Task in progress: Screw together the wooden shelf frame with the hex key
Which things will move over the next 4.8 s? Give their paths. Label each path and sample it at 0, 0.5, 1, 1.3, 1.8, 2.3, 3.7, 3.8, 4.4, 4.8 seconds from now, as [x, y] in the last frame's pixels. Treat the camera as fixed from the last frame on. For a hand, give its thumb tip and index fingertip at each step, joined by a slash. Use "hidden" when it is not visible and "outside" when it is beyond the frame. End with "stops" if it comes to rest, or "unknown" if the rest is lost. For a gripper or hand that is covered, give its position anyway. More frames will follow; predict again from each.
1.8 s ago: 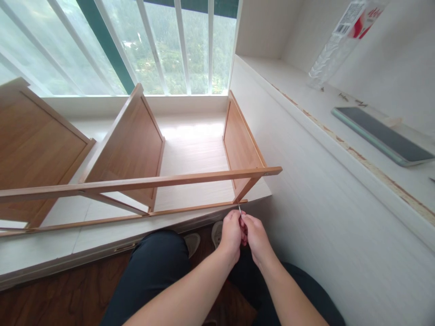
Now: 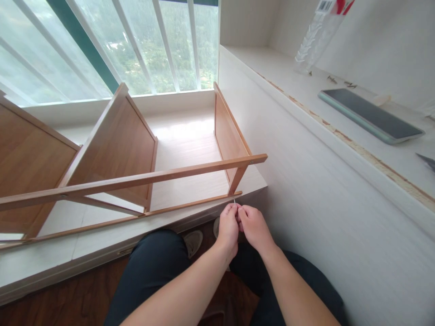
left hand: [241, 208]/[241, 212] [240, 210]/[241, 213] [238, 203]/[242, 209] [236, 201]/[242, 206] [237, 202]/[241, 209] [237, 202]/[238, 208] [235, 199]/[238, 206] stops
right hand: [240, 210]/[239, 222] [238, 215]/[236, 223] [237, 211]/[235, 216] [236, 204]/[236, 220] [236, 205]/[238, 220] [238, 209]/[237, 221] [235, 209]/[233, 215] [236, 209]/[233, 214] [236, 210]/[231, 205] [235, 206]/[231, 214]

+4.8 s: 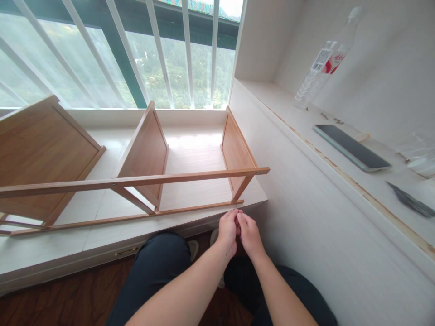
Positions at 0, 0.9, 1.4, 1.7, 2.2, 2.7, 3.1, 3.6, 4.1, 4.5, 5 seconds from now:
small metal hex key: [237, 208] [237, 209] [238, 210] [239, 213] [240, 211] [260, 210] [242, 212] hidden hidden hidden hidden
wooden shelf assembly with three panels: [145, 163] [145, 163] [145, 163] [145, 163] [145, 163] [145, 163] [139, 172] [127, 182] [100, 161] [80, 80] [125, 119]
left hand: [237, 207]/[241, 213] [237, 207]/[243, 213] [237, 208]/[241, 216] [238, 217]/[238, 223] [239, 208]/[242, 210] [228, 209]/[228, 203] [219, 226]/[216, 220] [240, 248]/[230, 245] [250, 214]/[239, 221] [252, 117]/[229, 129] [278, 5]/[232, 32]
right hand: [238, 213]/[233, 221] [238, 212]/[238, 221] [236, 214]/[235, 222] [234, 222]/[234, 233] [236, 215]/[233, 220] [258, 215]/[252, 222] [239, 213]/[238, 213] [242, 217]/[238, 221] [264, 214]/[251, 224] [260, 212]/[246, 224] [255, 207]/[244, 219]

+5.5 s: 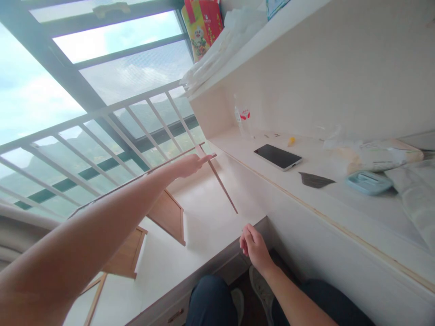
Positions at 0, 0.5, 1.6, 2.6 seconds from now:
wooden shelf assembly with three panels: [163, 206] [162, 204] [182, 205] [186, 215]
left hand: [208, 162]/[207, 163] [198, 188]/[198, 177] [137, 268]/[137, 279] [107, 245]/[104, 254]
right hand: [243, 228]/[244, 242] [243, 228]/[242, 236] [234, 209]/[242, 213] [233, 185]/[240, 185]

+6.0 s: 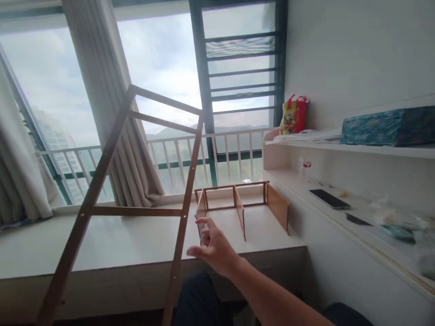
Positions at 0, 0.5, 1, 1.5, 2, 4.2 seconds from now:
ladder-shaped wooden side frame: hidden [186, 198] [219, 212] [246, 219] [246, 223] [244, 220]
right hand: [186, 250]/[197, 225] [202, 207]/[209, 212] [227, 201]/[238, 209] [243, 207]/[253, 211] [243, 209]/[250, 208] [323, 286]/[332, 305]

